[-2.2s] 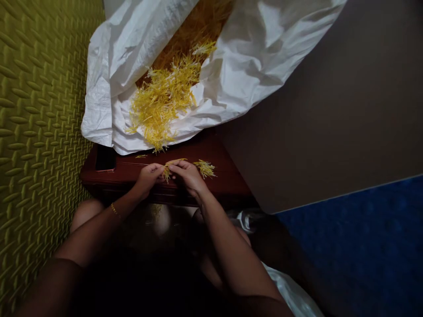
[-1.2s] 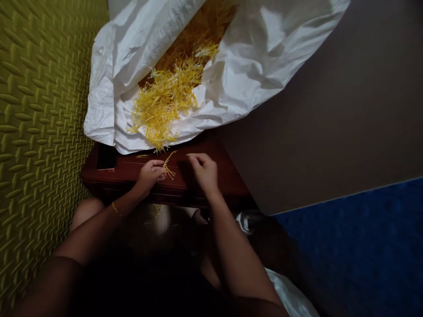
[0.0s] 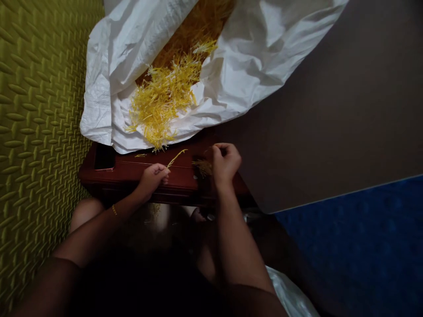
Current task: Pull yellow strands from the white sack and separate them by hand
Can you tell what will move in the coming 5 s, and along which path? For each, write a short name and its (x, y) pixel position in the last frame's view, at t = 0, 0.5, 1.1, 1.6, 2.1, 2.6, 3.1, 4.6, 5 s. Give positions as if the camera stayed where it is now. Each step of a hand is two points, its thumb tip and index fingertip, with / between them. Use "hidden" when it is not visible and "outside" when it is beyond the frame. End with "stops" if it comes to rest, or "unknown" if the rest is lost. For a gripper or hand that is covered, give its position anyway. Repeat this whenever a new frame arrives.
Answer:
branched yellow sprig: (174, 159) (175, 194) hidden hidden hidden hidden hidden hidden hidden
short yellow strand: (140, 155) (140, 155) (140, 155) (142, 155) (142, 158) (162, 167) (197, 158) hidden hidden
short yellow strand: hidden (159, 173) (158, 173) (167, 159) (186, 158) hidden hidden hidden hidden
left hand: (168, 170)/(167, 173) (165, 193)/(166, 196) (153, 216)/(151, 212) (143, 160)/(143, 160) (138, 158)/(139, 160) (160, 167)/(159, 169) (155, 170)/(158, 166) (156, 148)/(157, 153) (166, 164)/(165, 167)
right hand: (213, 149)/(210, 149) (194, 156)/(190, 151) (162, 173)/(161, 175) (171, 162)/(169, 162) (190, 158)/(188, 159) (161, 170)/(157, 165) (199, 160)/(196, 158) (208, 156)/(208, 150) (179, 156)/(175, 158)

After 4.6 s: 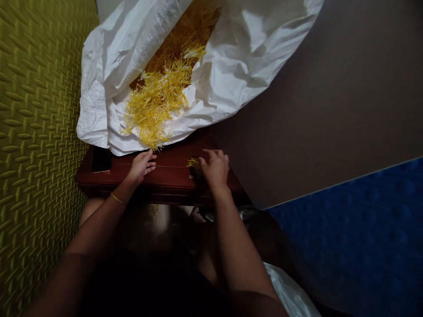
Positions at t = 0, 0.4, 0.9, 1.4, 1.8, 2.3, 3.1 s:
tangled mass of yellow strands: (162, 92) (163, 96) (159, 100) (160, 105) (160, 101) (160, 103) (157, 90)
left hand: (152, 150)/(153, 155) (161, 165)/(161, 168) (160, 181)/(157, 184) (157, 175)/(155, 179) (150, 164)/(148, 159) (154, 160)/(149, 162) (135, 149)/(134, 153)
right hand: (202, 157)/(202, 151) (174, 157)/(170, 159) (155, 163)/(154, 162) (163, 160)/(162, 163) (167, 161)/(163, 160) (166, 165)/(161, 164) (146, 128)/(145, 121)

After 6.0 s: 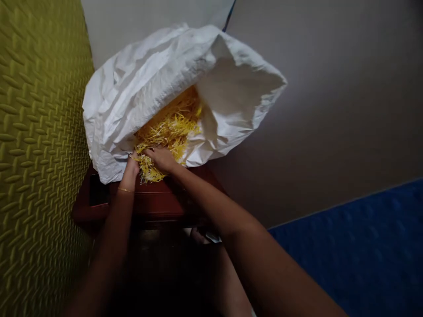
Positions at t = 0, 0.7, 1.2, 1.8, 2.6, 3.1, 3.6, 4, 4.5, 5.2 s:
white woven sack: (177, 99) (177, 99) (179, 83) (182, 53) (158, 82) (165, 79) (175, 74) (178, 76) (176, 83) (176, 83)
tangled mass of yellow strands: (167, 134) (169, 138) (160, 147) (176, 125) (163, 139) (162, 140) (161, 141) (160, 141) (166, 133) (166, 127)
right hand: (155, 156)/(145, 151) (178, 143)/(183, 120) unknown

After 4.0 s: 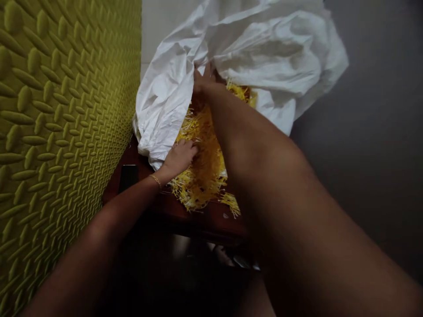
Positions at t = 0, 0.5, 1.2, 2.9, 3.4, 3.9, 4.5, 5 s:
white woven sack: (228, 75) (247, 100) stops
tangled mass of yellow strands: (202, 158) (210, 149) (217, 147) (217, 147) (217, 147) (217, 147) (220, 152) (218, 150)
small bundle of yellow strands: (231, 203) (231, 203) (230, 192) hidden hidden hidden hidden hidden
left hand: (190, 155)/(193, 154) (199, 164)/(205, 147) (207, 199)/(207, 195) (231, 243)/(234, 240) (195, 208)/(197, 205) (187, 199)/(189, 197) (219, 220)/(211, 205) (190, 195)/(186, 189)
right hand: (181, 88)/(195, 69) (257, 159)/(247, 149) (236, 192)/(240, 185) unknown

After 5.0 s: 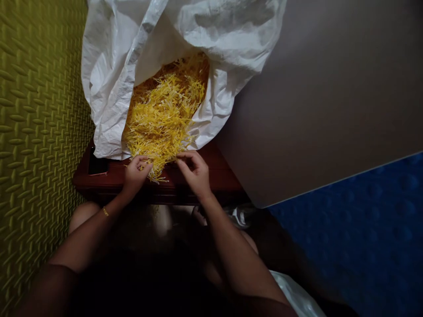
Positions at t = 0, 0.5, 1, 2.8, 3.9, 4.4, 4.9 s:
tangled mass of yellow strands: (164, 116) (164, 116) (163, 117) (162, 137) (157, 156) (159, 158) (157, 128)
left hand: (152, 165)/(148, 160) (143, 163)/(142, 165) (152, 173)/(150, 178) (154, 165)/(156, 166) (144, 164)/(150, 163) (151, 164)/(155, 163) (146, 170)/(149, 165)
right hand: (178, 161)/(177, 158) (154, 170)/(155, 164) (158, 167)/(160, 166) (183, 180)/(187, 179) unknown

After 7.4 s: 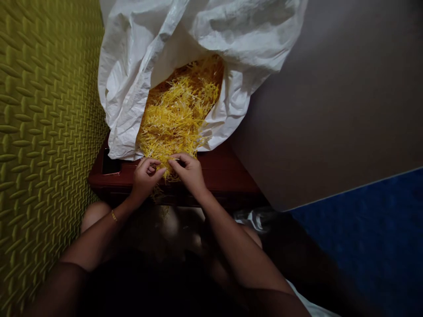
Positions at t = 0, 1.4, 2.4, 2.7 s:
single yellow strand: hidden hidden (210, 151) (223, 174)
right hand: (170, 160)/(168, 161) (164, 167)/(165, 167) (210, 156)/(206, 156) (167, 173)/(166, 174)

